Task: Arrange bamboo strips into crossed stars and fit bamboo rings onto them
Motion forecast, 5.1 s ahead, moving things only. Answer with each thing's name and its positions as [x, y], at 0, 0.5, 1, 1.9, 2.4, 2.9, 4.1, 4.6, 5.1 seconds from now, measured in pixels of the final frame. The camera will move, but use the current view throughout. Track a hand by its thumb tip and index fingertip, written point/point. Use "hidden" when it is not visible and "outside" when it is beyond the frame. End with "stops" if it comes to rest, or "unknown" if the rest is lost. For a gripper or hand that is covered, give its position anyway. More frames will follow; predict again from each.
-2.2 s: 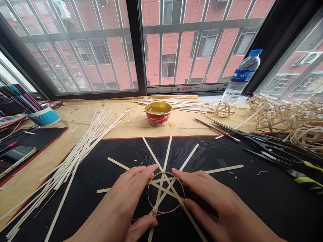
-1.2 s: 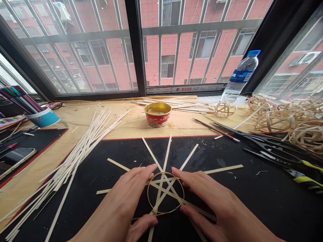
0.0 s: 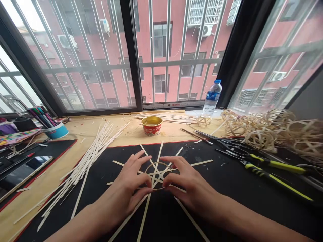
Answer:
bamboo ring: [158, 175] [159, 171] [166, 121] [153, 119] [145, 160] [135, 164] [142, 170] [151, 160] [211, 156]
left hand: [147, 184]/[150, 190] [142, 175]/[150, 177] [129, 159]/[137, 151] [123, 156]/[129, 149] [121, 159]/[120, 155] unknown
right hand: [167, 185]/[164, 188] [164, 179]/[162, 182] [171, 126]/[170, 129] [154, 119]/[157, 122] [151, 160]/[152, 165] [141, 170]/[146, 175] [149, 179]/[155, 182] [156, 167]/[160, 172] [214, 162]/[212, 164]

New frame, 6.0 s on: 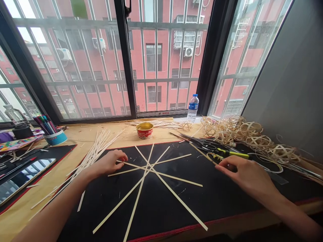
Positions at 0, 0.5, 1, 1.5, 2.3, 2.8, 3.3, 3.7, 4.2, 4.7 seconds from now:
left hand: [123, 165]/[126, 164] [123, 164]/[128, 163] [133, 170]/[134, 167] [134, 169]/[134, 168] [170, 200]/[177, 198] [174, 200]/[188, 177] [172, 184]/[181, 164] [166, 197]/[170, 171] [152, 174]/[158, 171] [145, 166]/[153, 154]
right hand: [216, 166]/[221, 170] [193, 154]/[187, 155] [191, 154]/[189, 153] [178, 151]/[178, 148] [199, 184]/[200, 185] [196, 175]/[195, 173] [202, 183]/[193, 169] [205, 185]/[197, 174] [173, 133]/[173, 134] [171, 148]/[169, 146]

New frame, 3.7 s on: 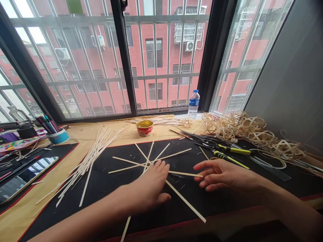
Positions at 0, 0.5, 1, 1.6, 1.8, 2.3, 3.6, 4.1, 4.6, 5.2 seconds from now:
left hand: [164, 194]/[169, 168] [151, 171]/[157, 168] [144, 164]/[152, 151] [138, 165]/[151, 149] [137, 165]/[152, 151] [145, 166]/[156, 159] [146, 173]/[155, 160] [144, 170]/[155, 160] [144, 170]/[155, 155] [143, 169]/[157, 161]
right hand: [203, 182]/[195, 171] [173, 131]/[172, 131] [171, 145]/[168, 143] [169, 147]/[170, 146] [169, 146]/[170, 145] [165, 144]/[168, 141] [168, 144]/[169, 141] stops

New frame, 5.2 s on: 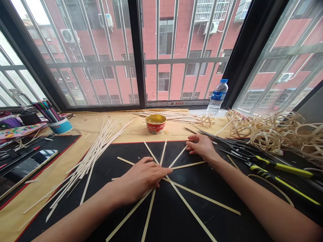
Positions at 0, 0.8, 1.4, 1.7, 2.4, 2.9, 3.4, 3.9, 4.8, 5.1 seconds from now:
left hand: [156, 181]/[176, 173] [158, 185]/[172, 179] [159, 183]/[174, 181] [158, 183]/[174, 180] [160, 182]/[174, 181] [160, 181]/[171, 183] [160, 181]/[171, 183] [158, 182]/[171, 183] [159, 183]/[168, 173] [157, 183]/[168, 162]
right hand: [186, 143]/[187, 139] [140, 145]/[142, 146] [146, 154]/[149, 149] [147, 151]/[148, 148] [145, 149]/[146, 146] [143, 148]/[144, 145] [141, 147]/[143, 143] [139, 146]/[141, 142] [177, 186]/[164, 178] [165, 182]/[157, 181]

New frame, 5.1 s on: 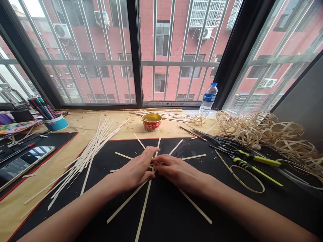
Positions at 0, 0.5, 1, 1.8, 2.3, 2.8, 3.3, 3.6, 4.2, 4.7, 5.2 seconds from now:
left hand: [153, 174]/[162, 154] [133, 160]/[136, 161] [135, 161]/[133, 162] [135, 157]/[126, 159] [132, 158]/[124, 159] [132, 155]/[122, 157] [130, 155]/[120, 156] [128, 154]/[118, 155] [143, 166]/[143, 166] [147, 167]/[148, 168] [148, 167]/[147, 170]
right hand: [159, 171]/[153, 172] [162, 170]/[153, 173] [163, 170]/[150, 173] [162, 175]/[151, 171] [167, 175]/[149, 174] unknown

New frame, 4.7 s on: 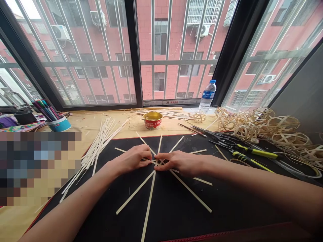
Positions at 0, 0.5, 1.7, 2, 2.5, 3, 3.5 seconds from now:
left hand: [150, 162]/[152, 164] [151, 163]/[150, 166] [151, 161]/[153, 164] [151, 161]/[153, 164] [140, 149]/[148, 150] [137, 157]/[138, 160] [138, 158]/[138, 160]
right hand: [177, 167]/[154, 172] [178, 167]/[154, 173] [175, 172]/[155, 163] [175, 172]/[155, 165] [172, 173]/[151, 167] [168, 165]/[151, 165] [168, 166]/[152, 164]

